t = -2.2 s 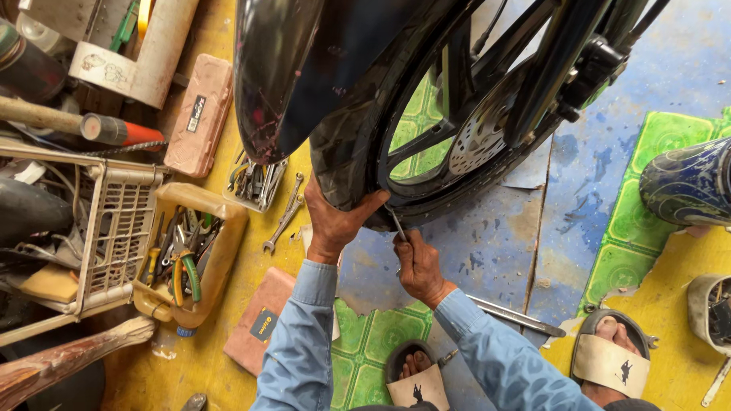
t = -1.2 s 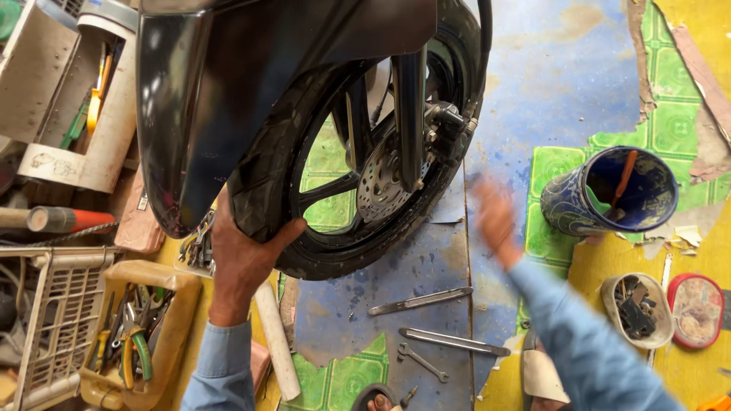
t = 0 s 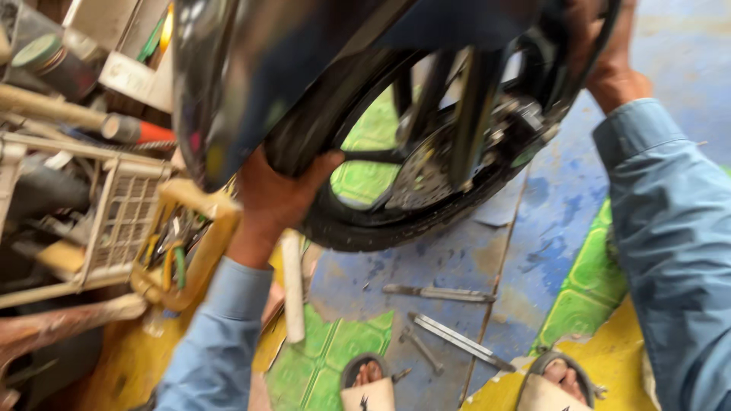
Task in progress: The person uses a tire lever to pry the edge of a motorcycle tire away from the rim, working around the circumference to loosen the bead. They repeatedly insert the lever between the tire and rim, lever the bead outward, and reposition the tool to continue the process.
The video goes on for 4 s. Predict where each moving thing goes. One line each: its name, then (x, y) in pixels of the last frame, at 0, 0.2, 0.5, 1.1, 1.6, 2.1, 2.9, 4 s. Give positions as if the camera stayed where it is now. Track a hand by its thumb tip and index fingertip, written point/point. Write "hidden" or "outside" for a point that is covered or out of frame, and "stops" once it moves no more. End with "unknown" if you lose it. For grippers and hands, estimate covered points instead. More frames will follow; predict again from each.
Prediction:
metal tire lever: (440, 293) (440, 293) (427, 296) (472, 281) (474, 272) (484, 269) hidden (434, 219)
motorcycle front wheel with black tire: (417, 131) (415, 143) (396, 169) (407, 159) (408, 159) (413, 154) (409, 153) (406, 158)
left hand: (336, 163)/(299, 122) (342, 201)/(296, 160) (343, 200)/(303, 174) (389, 274)/(371, 260) (406, 237)/(405, 220) (409, 237)/(410, 223) (390, 266)/(362, 247) (380, 242)/(371, 225)

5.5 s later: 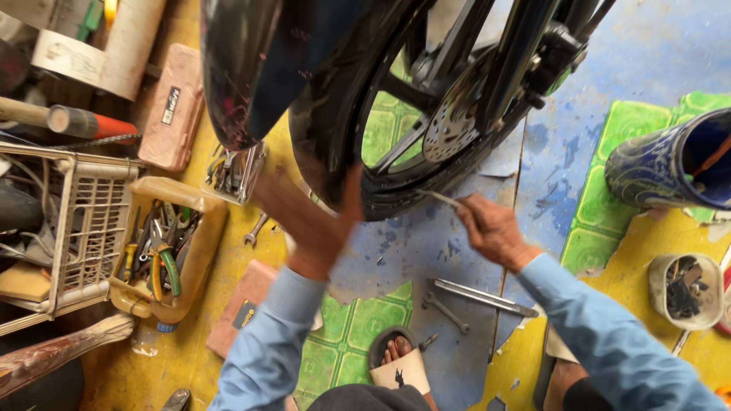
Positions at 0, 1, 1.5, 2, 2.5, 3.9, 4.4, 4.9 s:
metal tire lever: (452, 202) (449, 192) (404, 226) (400, 254) (450, 253) stops
motorcycle front wheel with black tire: (417, 103) (425, 85) (425, 95) (420, 97) (414, 91) stops
left hand: (373, 179)/(330, 150) (395, 225)/(376, 205) (378, 198)/(364, 181) (363, 166)/(332, 124) (417, 212)/(421, 183) (419, 198)/(420, 187) stops
right hand: (459, 212)/(460, 208) (440, 198)/(456, 200) (393, 238)/(396, 246) (399, 261)/(414, 256) (449, 194)/(452, 159) (451, 188)/(443, 175) (442, 196)/(432, 176) (435, 196)/(428, 171)

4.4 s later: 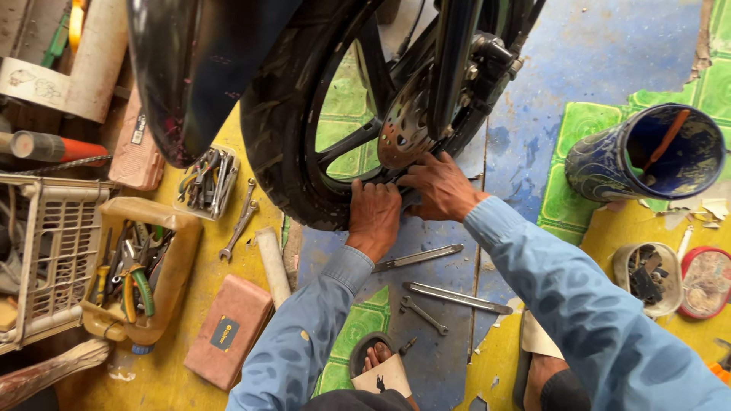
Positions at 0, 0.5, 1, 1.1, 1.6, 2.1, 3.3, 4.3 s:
motorcycle front wheel with black tire: (377, 108) (376, 105) (374, 112) (374, 115) (372, 117) (370, 120) (371, 127) (382, 111)
right hand: (412, 202)/(402, 183) (406, 202)/(397, 178) (421, 198)/(415, 163) (420, 202)/(414, 167) (416, 206)/(413, 175) (416, 203)/(412, 168) (420, 208)/(413, 177) (423, 195)/(425, 185)

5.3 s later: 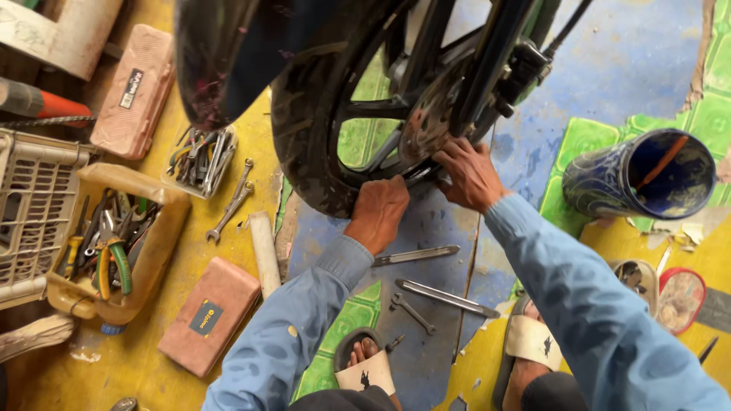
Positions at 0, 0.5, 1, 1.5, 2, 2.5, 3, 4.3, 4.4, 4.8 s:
metal tire lever: (416, 255) (416, 255) (407, 258) (519, 197) (519, 191) (520, 183) (424, 179) (357, 231) (355, 232) (373, 221)
motorcycle front wheel with black tire: (400, 103) (382, 121) (382, 119) (389, 100) (398, 93) (393, 103) (390, 104) (393, 110) (391, 113) (390, 116)
left hand: (390, 203)/(395, 197) (392, 195)/(389, 186) (377, 204)/(382, 189) (377, 210)/(385, 197) (392, 249)/(391, 233) (372, 229)/(372, 198) (366, 218)/(365, 191) (346, 195)/(327, 167) (341, 193)/(325, 166) (336, 172)/(312, 136)
right hand: (436, 184)/(431, 155) (446, 306)/(448, 296) (414, 271)/(405, 253) (535, 225)/(531, 197) (623, 170)/(621, 167) (527, 190)/(516, 180) (437, 181)/(432, 175) (348, 248)/(346, 254) (346, 250)/(345, 256) (379, 237)/(381, 228)

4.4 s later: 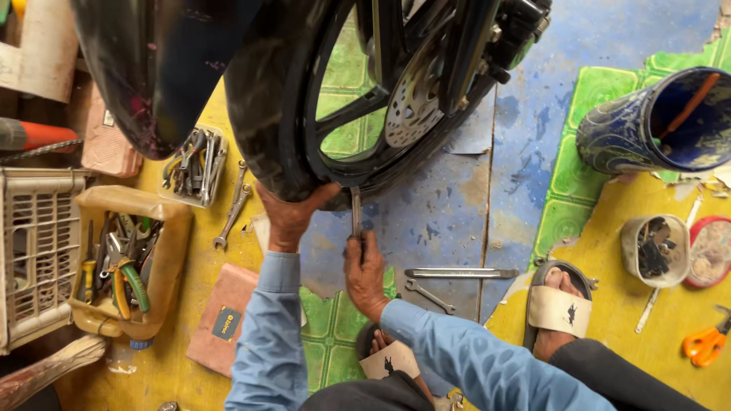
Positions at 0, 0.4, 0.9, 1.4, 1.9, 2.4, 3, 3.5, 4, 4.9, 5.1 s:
metal tire lever: (356, 223) (373, 209) (446, 199) (452, 199) (432, 149) (415, 155) (412, 167) (420, 157) (417, 159) (375, 217) (379, 215)
motorcycle front wheel with black tire: (377, 91) (375, 96) (377, 76) (371, 71) (366, 82) (369, 87) (376, 89) (380, 90) (378, 90) (380, 98) (381, 90)
left hand: (335, 185)/(314, 159) (323, 167)/(292, 131) (364, 181)/(350, 177) (338, 178)/(341, 168) (377, 213)/(371, 180) (376, 208)/(374, 176) (321, 175)/(259, 165) (333, 158)/(281, 134) (332, 158)/(285, 134) (322, 160)/(287, 140) (322, 154)/(286, 128)
right hand: (352, 239)/(352, 244) (383, 222)/(385, 212) (458, 210)/(467, 202) (463, 207)/(466, 199) (439, 152)/(444, 144) (428, 149)/(430, 146) (424, 174)/(433, 167) (431, 150)/(431, 149) (430, 155)/(434, 154) (371, 230)/(370, 244) (376, 224)/(380, 233)

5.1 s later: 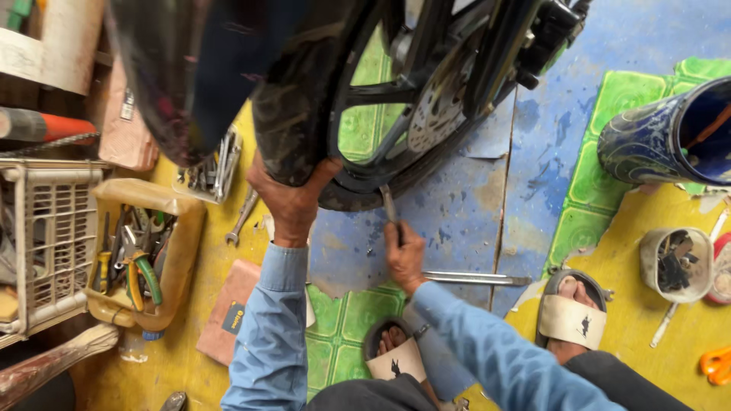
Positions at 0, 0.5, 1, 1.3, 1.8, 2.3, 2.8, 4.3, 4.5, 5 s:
metal tire lever: (391, 215) (432, 199) (626, 144) (705, 122) outside (469, 156) (427, 155) (403, 217) (382, 221) (391, 208)
motorcycle front wheel with black tire: (400, 91) (406, 74) (407, 68) (395, 64) (411, 69) (394, 71) (386, 72) (399, 95) (400, 95) (404, 81)
left hand: (338, 157)/(302, 128) (334, 147)/(299, 108) (331, 139)/(262, 95) (327, 153)/(293, 122) (329, 139)/(283, 102) (377, 202)/(375, 173) (378, 215)/(375, 185) (333, 160)/(302, 139) (335, 162)/(302, 137) (329, 144)/(295, 115)
right hand: (387, 225)/(391, 234) (434, 208)/(449, 209) (630, 171)/(633, 168) (708, 133)/(712, 135) (667, 150)/(675, 148) (471, 166)/(473, 155) (441, 153)/(437, 147) (412, 234)/(415, 252) (379, 231)/(373, 246) (394, 216)/(400, 217)

